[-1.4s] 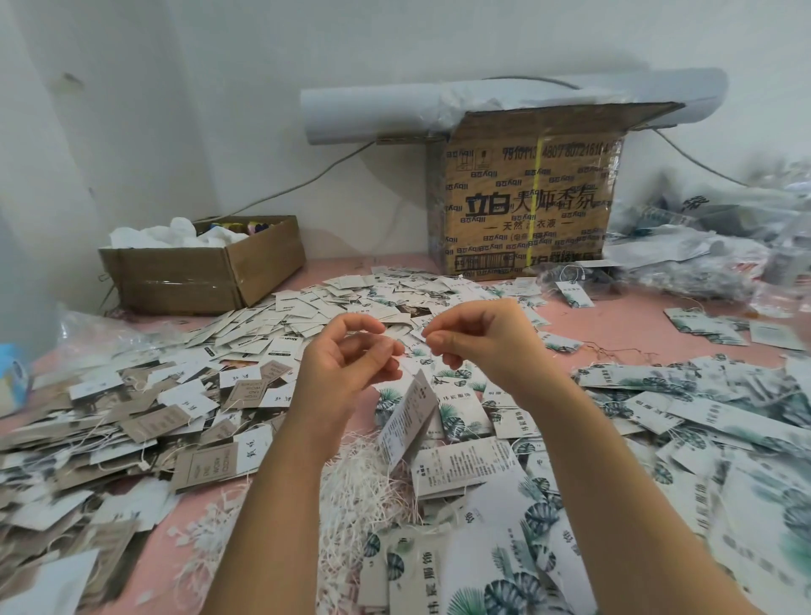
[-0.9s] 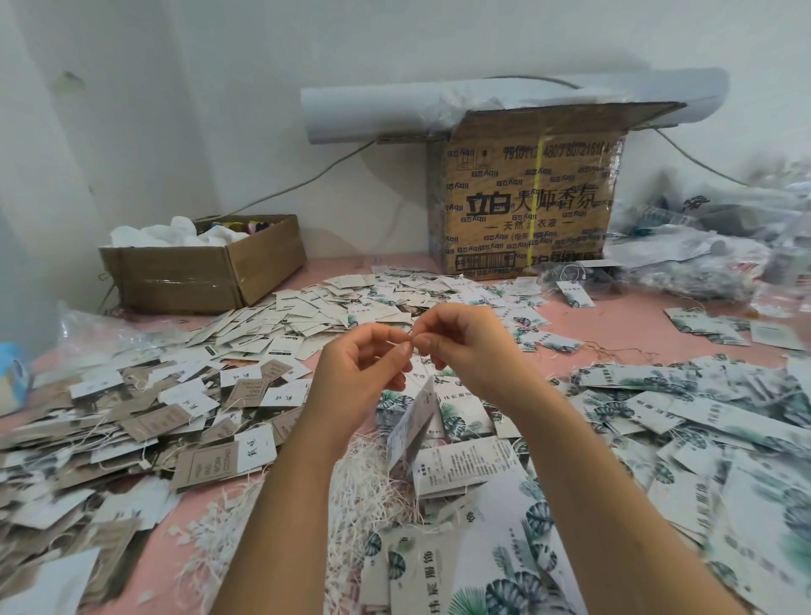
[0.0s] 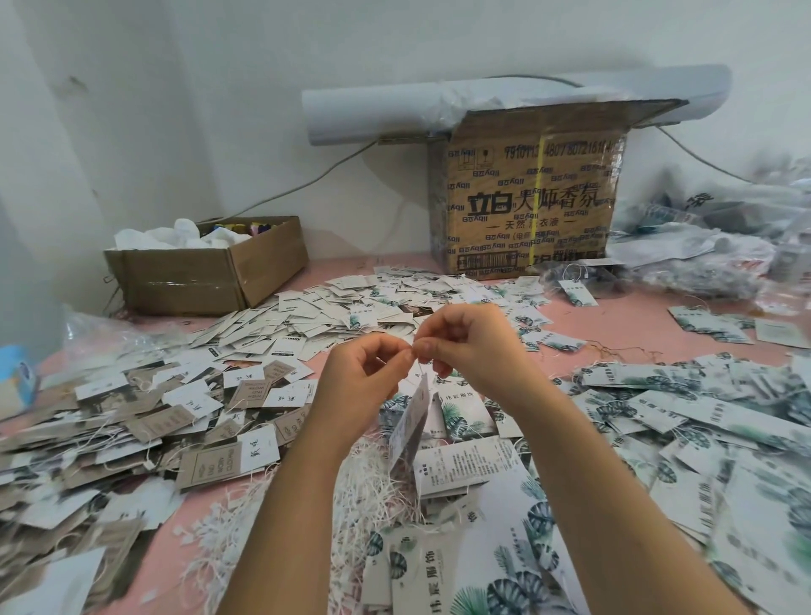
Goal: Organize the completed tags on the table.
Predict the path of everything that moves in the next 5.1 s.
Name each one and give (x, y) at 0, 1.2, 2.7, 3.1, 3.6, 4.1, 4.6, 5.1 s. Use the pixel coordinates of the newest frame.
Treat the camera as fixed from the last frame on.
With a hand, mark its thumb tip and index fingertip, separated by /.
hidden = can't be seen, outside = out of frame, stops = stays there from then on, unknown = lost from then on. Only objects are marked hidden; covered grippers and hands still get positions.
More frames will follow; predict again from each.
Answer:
leaf-print tag set with string loop: (409, 425) (405, 413) (417, 413) (415, 408) (480, 531) (477, 537) (470, 551) (461, 546)
thin white tag string: hidden hidden hidden hidden hidden hidden (360, 462) (368, 443)
left hand: (411, 352)/(417, 355) (416, 339)/(415, 343) (407, 360)/(391, 328) (393, 352)/(386, 331) (378, 440)/(378, 439) (363, 473)/(372, 462) (362, 473)/(355, 455) (366, 449)/(361, 450)
right hand: (411, 346)/(415, 345) (413, 336)/(407, 332) (444, 318)/(437, 311) (421, 362)/(405, 366) (456, 489)/(449, 475) (448, 490)/(444, 477) (418, 502)/(426, 488) (437, 488)/(431, 492)

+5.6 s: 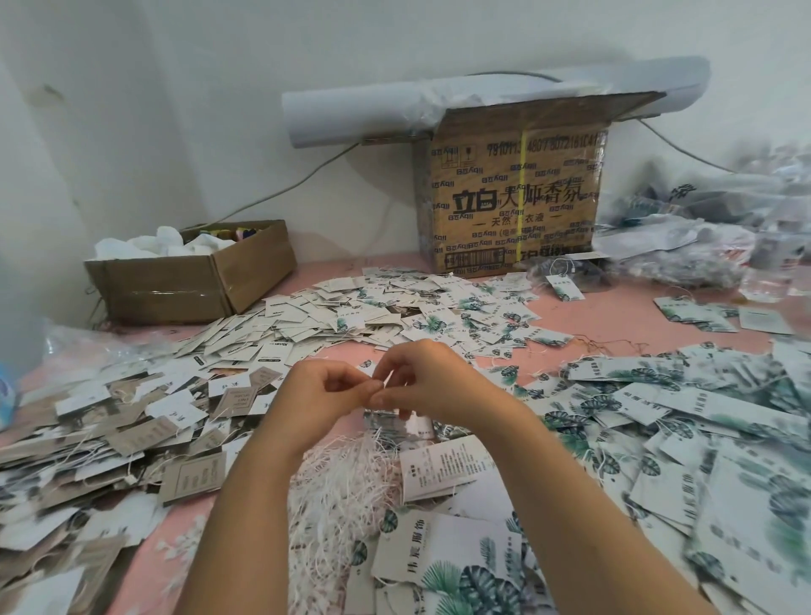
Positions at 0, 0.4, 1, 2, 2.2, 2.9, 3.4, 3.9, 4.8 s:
small white printed tag: hidden hidden hidden hidden (389, 391) (372, 394) (373, 399) (369, 386) (379, 356)
translucent leaf-print tag: hidden hidden (438, 402) (438, 402) (438, 402) (438, 402) (437, 400) (441, 402) (402, 334)
thin white tag string: (378, 393) (370, 379) (382, 366) (382, 375) hidden hidden hidden hidden hidden
left hand: (382, 385)/(380, 387) (374, 358)/(374, 394) (384, 381)/(385, 392) (378, 367)/(387, 377) (373, 367)/(372, 359) (362, 378)/(350, 364) (367, 397)/(356, 372) (369, 398)/(341, 370) (394, 363)/(391, 348)
right hand: (367, 401)/(373, 387) (364, 385)/(367, 378) (388, 335)/(389, 340) (384, 389)/(370, 366) (410, 377)/(417, 363) (428, 406)/(462, 406) (435, 417)/(465, 402) (439, 417)/(470, 407) (418, 347)/(437, 368)

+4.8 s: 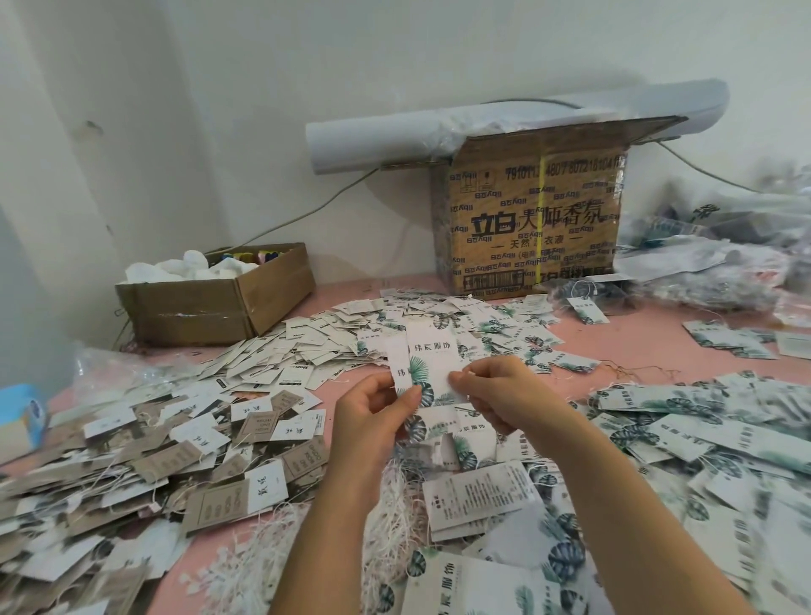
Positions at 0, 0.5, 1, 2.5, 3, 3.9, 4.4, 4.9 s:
small white printed tag: (405, 384) (398, 392) (409, 394) (430, 390) (428, 388) (438, 386) (441, 389) (418, 396)
translucent leaf-print tag: (437, 368) (433, 413) (433, 415) (441, 414) (435, 412) (454, 408) (456, 408) (421, 413)
thin white tag string: hidden (467, 378) (444, 348) (432, 343) (435, 339) (421, 340) (414, 347) (409, 354)
left hand: (421, 391)/(417, 376) (410, 365)/(410, 379) (417, 375)/(419, 364) (440, 369)/(442, 353) (440, 364)/(441, 353) (411, 344)/(446, 350) (419, 350)/(421, 354) (389, 349)/(399, 357)
right hand: (444, 376)/(465, 398) (435, 378)/(434, 397) (456, 356)/(440, 347) (434, 336)/(439, 341) (439, 332)/(444, 339) (431, 331)/(435, 339) (417, 346)/(417, 346) (421, 355)/(435, 372)

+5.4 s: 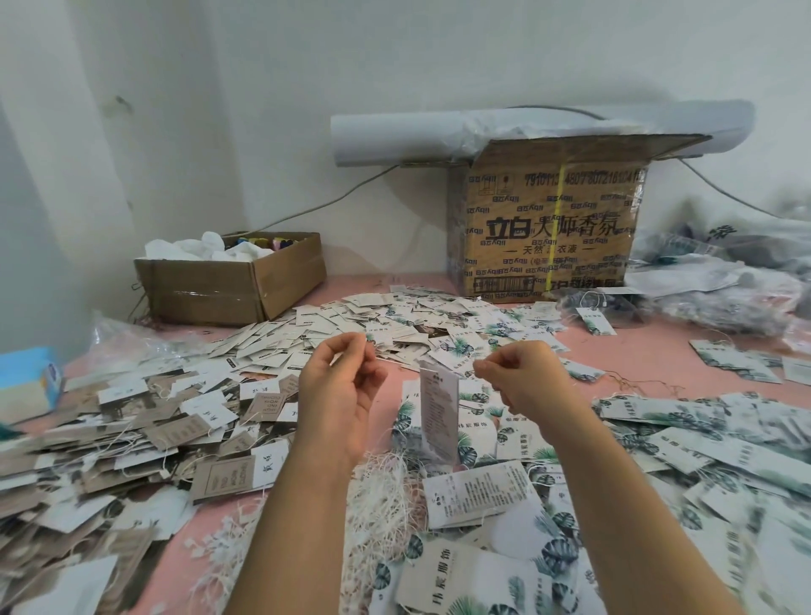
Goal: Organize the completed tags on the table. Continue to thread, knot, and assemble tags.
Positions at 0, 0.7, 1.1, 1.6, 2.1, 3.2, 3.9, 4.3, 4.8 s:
small white printed tag: (438, 412) (436, 448) (431, 439) (432, 447) (433, 450) (435, 451) (435, 451) (433, 445) (440, 451)
translucent leaf-print tag: (442, 421) (437, 454) (431, 448) (429, 456) (431, 458) stops
thin white tag string: (421, 366) (428, 368) (429, 363) (432, 373) (437, 382) (439, 382) (434, 381) (437, 378) (447, 386)
left hand: (363, 337)/(363, 336) (422, 356)/(426, 346) (421, 351)/(419, 344) (425, 349)/(426, 343) (437, 351)/(437, 351) (436, 350)/(434, 352) (441, 353)/(422, 349) (443, 355)/(441, 361) (464, 374)/(455, 387)
right hand: (470, 362)/(477, 381) (427, 350)/(429, 349) (445, 339)/(431, 325) (431, 350)/(427, 349) (434, 350)/(431, 352) (434, 351)/(428, 352) (431, 359)/(425, 361) (437, 362)/(429, 361) (443, 350)/(441, 363)

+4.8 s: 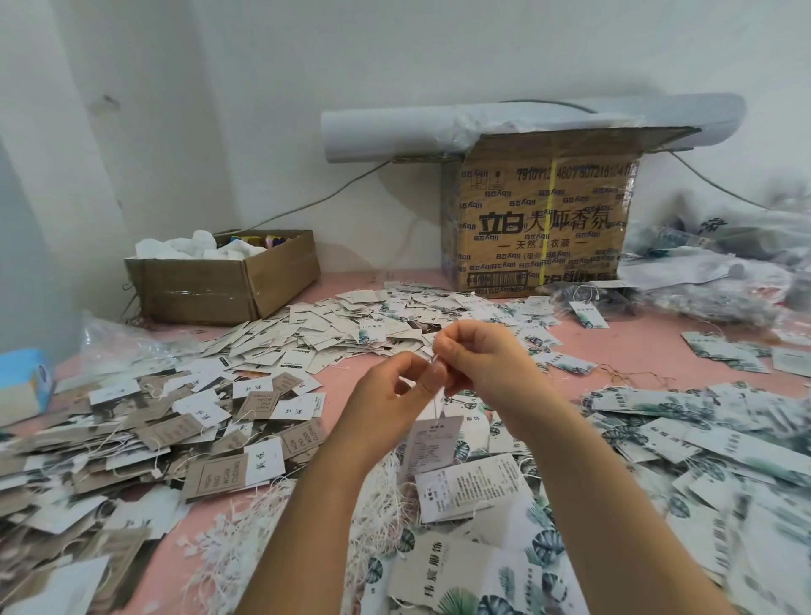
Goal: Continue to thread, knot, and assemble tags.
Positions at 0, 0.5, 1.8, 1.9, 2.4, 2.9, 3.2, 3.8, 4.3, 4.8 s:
small white printed tag: (430, 445) (407, 404) (393, 515) (391, 535) (382, 555) stops
translucent leaf-print tag: (426, 453) (420, 425) (446, 513) (444, 532) (438, 545) stops
thin white tag string: (437, 380) (417, 358) hidden hidden hidden hidden hidden hidden hidden hidden
thin white tag string: hidden hidden (393, 455) (387, 458) (399, 434) (400, 431) (416, 405) (427, 389) (414, 438) hidden
left hand: (453, 368)/(445, 382) (394, 368)/(403, 347) (396, 457)/(387, 450) (394, 471)/(387, 459) (394, 398)/(389, 430) (396, 422)/(390, 430) (422, 399)/(430, 392) (432, 381)/(438, 379) (409, 414)/(406, 393) (407, 425)/(404, 394)
right hand: (433, 345)/(431, 358) (440, 354)/(429, 367) (439, 478)/(415, 475) (435, 500)/(414, 491) (409, 427)/(418, 453) (403, 421)/(420, 453) (399, 370)/(411, 420) (428, 350)/(416, 341) (415, 446)/(394, 443) (441, 402)/(419, 401)

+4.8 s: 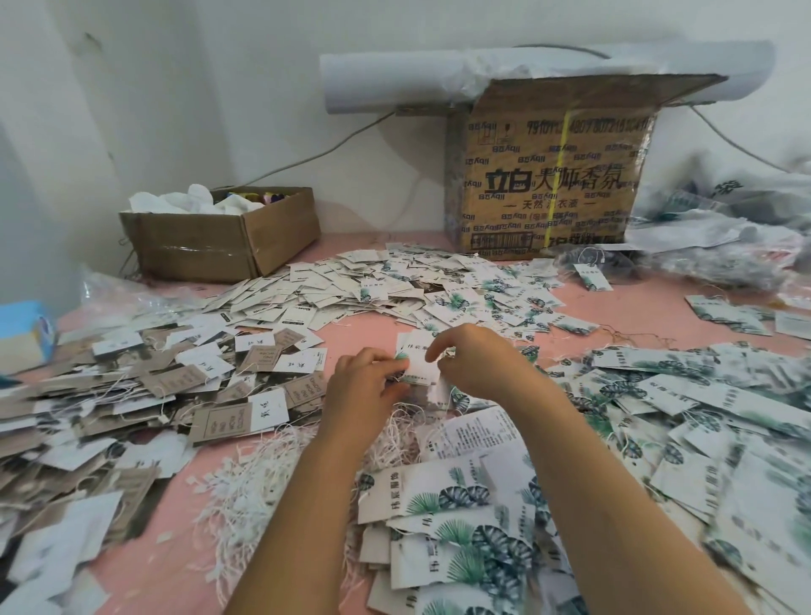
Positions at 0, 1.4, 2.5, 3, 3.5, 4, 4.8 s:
small white printed tag: (416, 356) (401, 375) (402, 368) (402, 359) (406, 360) stops
left hand: (409, 377)/(406, 348) (410, 383)/(406, 360) (381, 361)/(401, 343) (392, 365)/(397, 355) (392, 369)/(396, 357) (395, 371)/(399, 359) (400, 370)/(400, 361)
right hand: (443, 355)/(421, 354) (410, 369)/(413, 366) (407, 343)/(424, 356) (470, 331)/(452, 333) (493, 383)/(500, 375) (448, 393)/(484, 387) (488, 373)/(472, 364)

